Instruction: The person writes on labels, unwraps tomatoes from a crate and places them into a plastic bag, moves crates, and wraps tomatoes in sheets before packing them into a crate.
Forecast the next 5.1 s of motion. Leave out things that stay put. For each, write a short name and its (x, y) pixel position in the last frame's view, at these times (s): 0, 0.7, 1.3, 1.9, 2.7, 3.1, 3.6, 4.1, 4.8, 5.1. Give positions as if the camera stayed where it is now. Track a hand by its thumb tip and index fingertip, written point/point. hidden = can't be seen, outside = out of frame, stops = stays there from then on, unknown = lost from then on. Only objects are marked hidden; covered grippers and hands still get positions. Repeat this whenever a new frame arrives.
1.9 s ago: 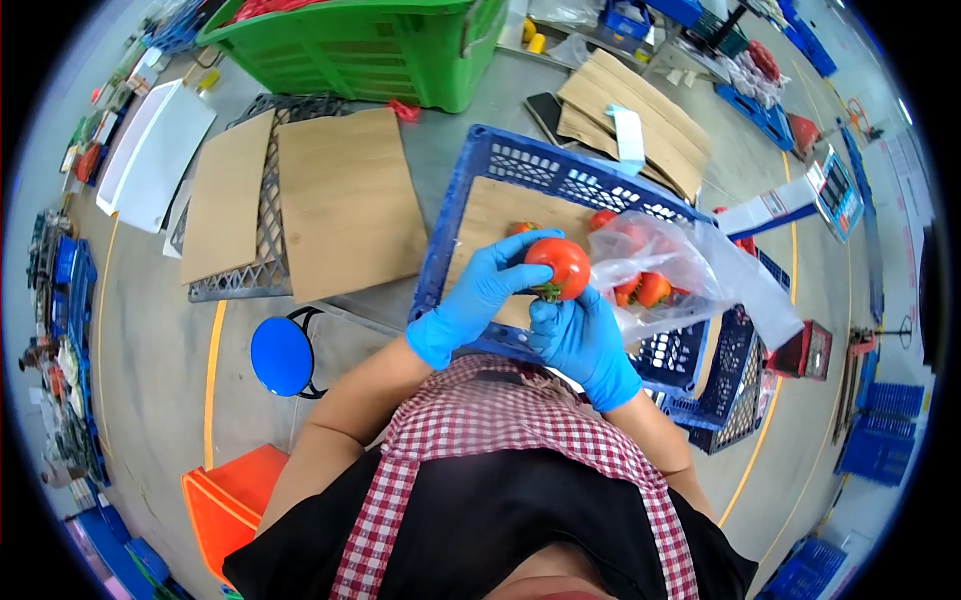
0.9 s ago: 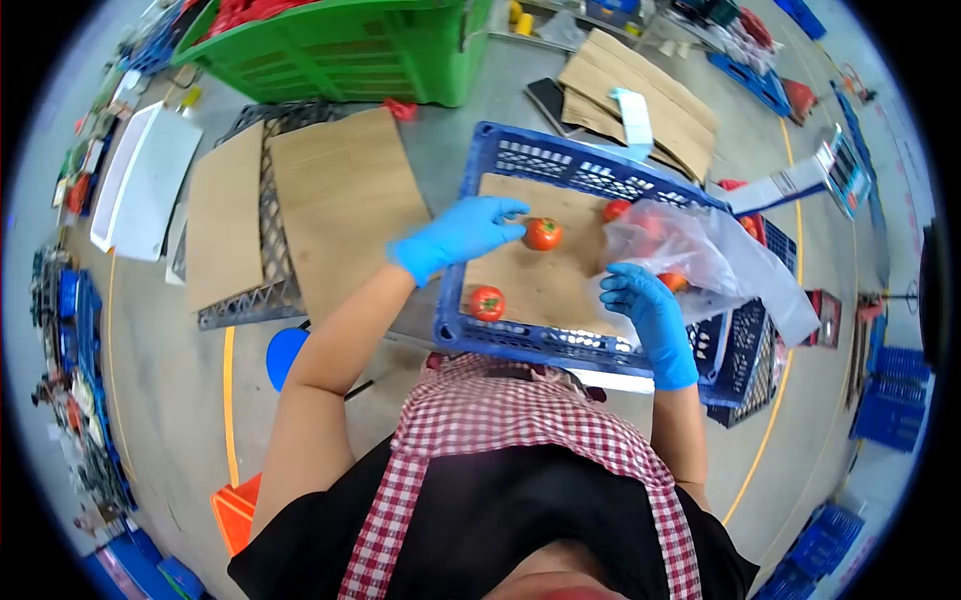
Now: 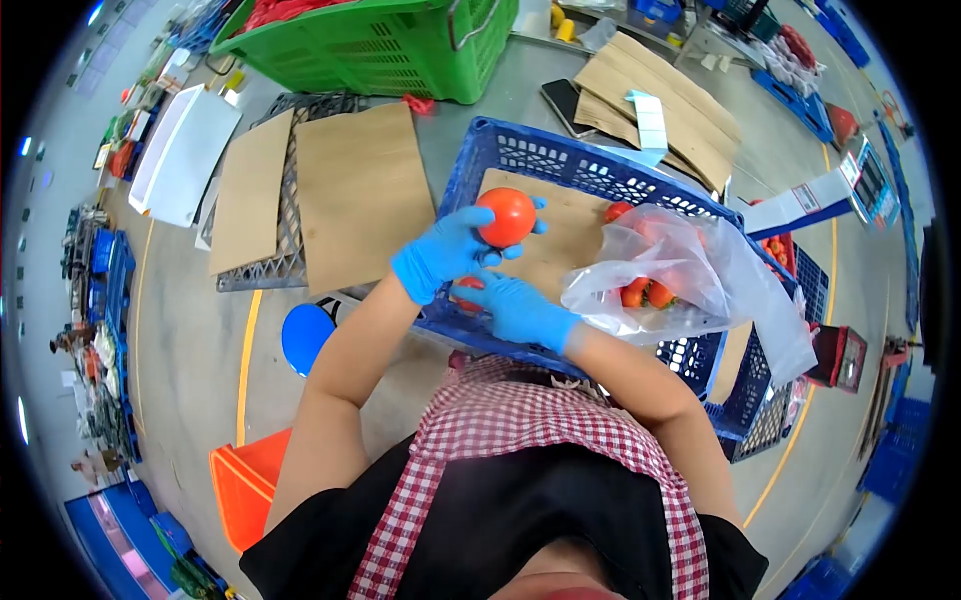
red tomato: (506, 216) (486, 191) (693, 288) hidden hidden hidden hidden hidden hidden hidden
red tomato: (468, 294) (574, 295) hidden hidden hidden hidden hidden hidden hidden hidden
red tomato: (617, 213) (617, 213) (617, 213) (633, 214) (597, 245) (703, 289) hidden hidden hidden hidden
clear plastic bag of tomatoes: (673, 277) (673, 277) (686, 287) (690, 285) (694, 299) (720, 325) (686, 329) (840, 374) (788, 354) (761, 361)
left hand: (486, 209)/(531, 205) (474, 179)/(512, 181) (701, 312)/(700, 284) (615, 233)/(646, 218) (560, 260)/(642, 248) (697, 318)/(711, 273) (546, 332)/(541, 327) unknown
right hand: (483, 310)/(460, 290) (615, 271)/(546, 271) (711, 290)/(723, 265) (814, 385)/(813, 363) (801, 373)/(813, 301) (794, 365)/(818, 296) (849, 368)/(861, 281) unknown

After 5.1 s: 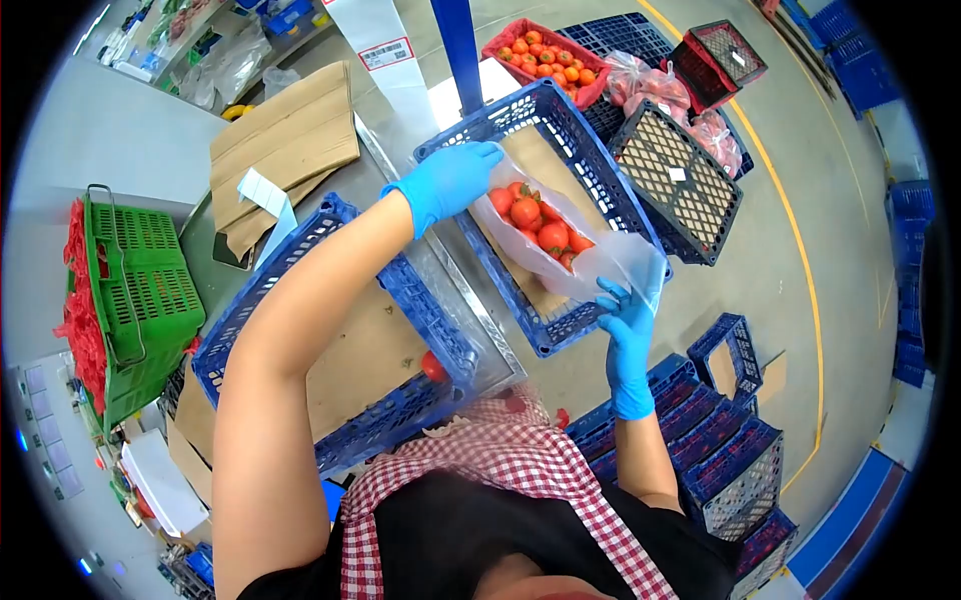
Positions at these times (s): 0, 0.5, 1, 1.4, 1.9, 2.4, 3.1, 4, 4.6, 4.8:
red tomato: (434, 366) (434, 366) (434, 366) (419, 371) (323, 403) (515, 225) (548, 246) hidden hidden hidden
blue crate with cardboard liner: (345, 342) (345, 342) (345, 342) (345, 342) (345, 342) (345, 342) (338, 341) (429, 205) (771, 278) (783, 306)
left hand: (483, 178)/(499, 161) (470, 225)/(489, 209) (423, 383)/(417, 341) (430, 385)/(440, 348) (312, 363)/(358, 384) (309, 398)/(327, 393) (307, 463)/(322, 456) (413, 441)/(423, 406) (778, 348)/(775, 345) (793, 352)/(789, 348)
right hand: (602, 319)/(652, 257) (599, 289)/(627, 251) (502, 339)/(491, 329) (451, 398)/(445, 381) (356, 445)/(359, 400) (525, 204)/(522, 205) (557, 243)/(556, 237) (622, 427)/(616, 422) (687, 487)/(685, 481) (676, 495)/(671, 490)

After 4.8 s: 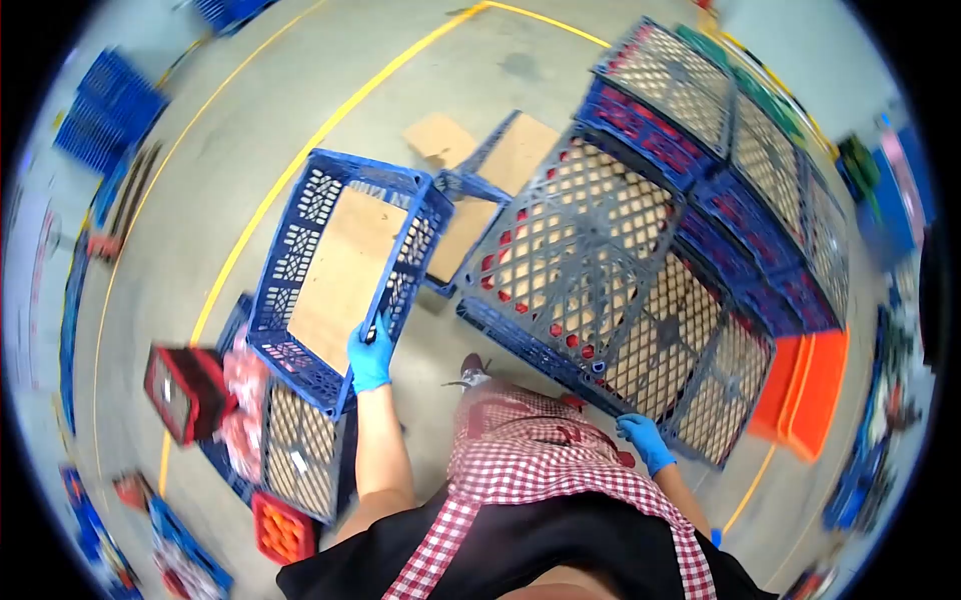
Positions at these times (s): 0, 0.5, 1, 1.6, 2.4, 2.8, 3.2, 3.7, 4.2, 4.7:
blue crate with cardboard liner: (348, 274) (383, 153) stops
blue crate of wrapped tomatoes: (568, 258) (568, 258) (569, 254) (559, 244) (539, 271) (535, 260) (549, 365) (554, 597) outside outside
black lattice crate lid: (571, 247) (571, 247) (576, 245) (565, 238) (537, 260) (530, 255) (549, 389) outside outside outside
brown cardboard sheet: (571, 250) (571, 250) (576, 248) (566, 241) (539, 264) (534, 258) (553, 391) outside outside outside
left hand: (379, 322)/(378, 321) (473, 295)/(488, 309) (553, 326)/(553, 330) (523, 318)/(521, 319) (453, 312)/(455, 327) (459, 315)/(463, 331) (480, 467)/(488, 470) outside outside outside
right hand: (621, 421)/(617, 420) (602, 441)/(600, 441) (653, 258)/(650, 269) (644, 239)/(645, 249) (604, 173)/(610, 190) (609, 178)/(617, 202) (636, 295)/(626, 285) outside/(575, 579) outside outside

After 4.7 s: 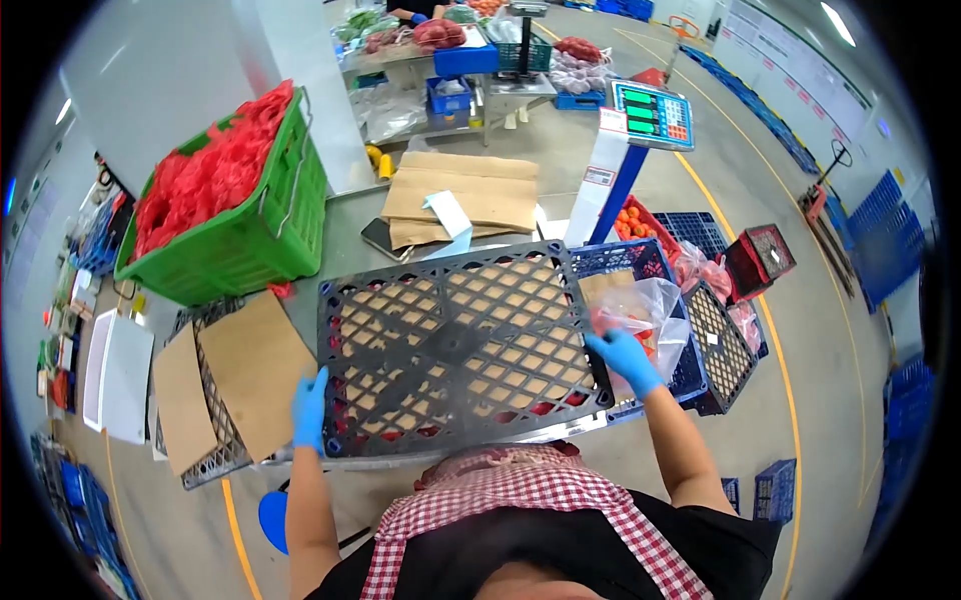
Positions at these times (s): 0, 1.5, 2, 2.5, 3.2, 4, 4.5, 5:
black lattice crate lid: (455, 345) (453, 352) (443, 368) (433, 356) (269, 341) (224, 388) (235, 388) (235, 388)
brown cardboard sheet: (458, 346) (456, 353) (456, 353) (456, 353) (456, 353) (465, 339) (229, 378) (232, 396)
left hand: (320, 371)/(325, 387) (339, 446)/(343, 448) (331, 445)/(323, 446) (312, 416)/(321, 413) (209, 453)/(214, 437) (218, 452)/(212, 447) (223, 470)/(234, 460) (283, 384)/(269, 367)
right hand: (588, 338)/(601, 354) (612, 365)/(607, 360) (609, 380)/(599, 365) (621, 365)/(615, 351) (451, 360)/(458, 331) (586, 323)/(582, 313) (474, 345)/(481, 326) (454, 369)/(449, 355)

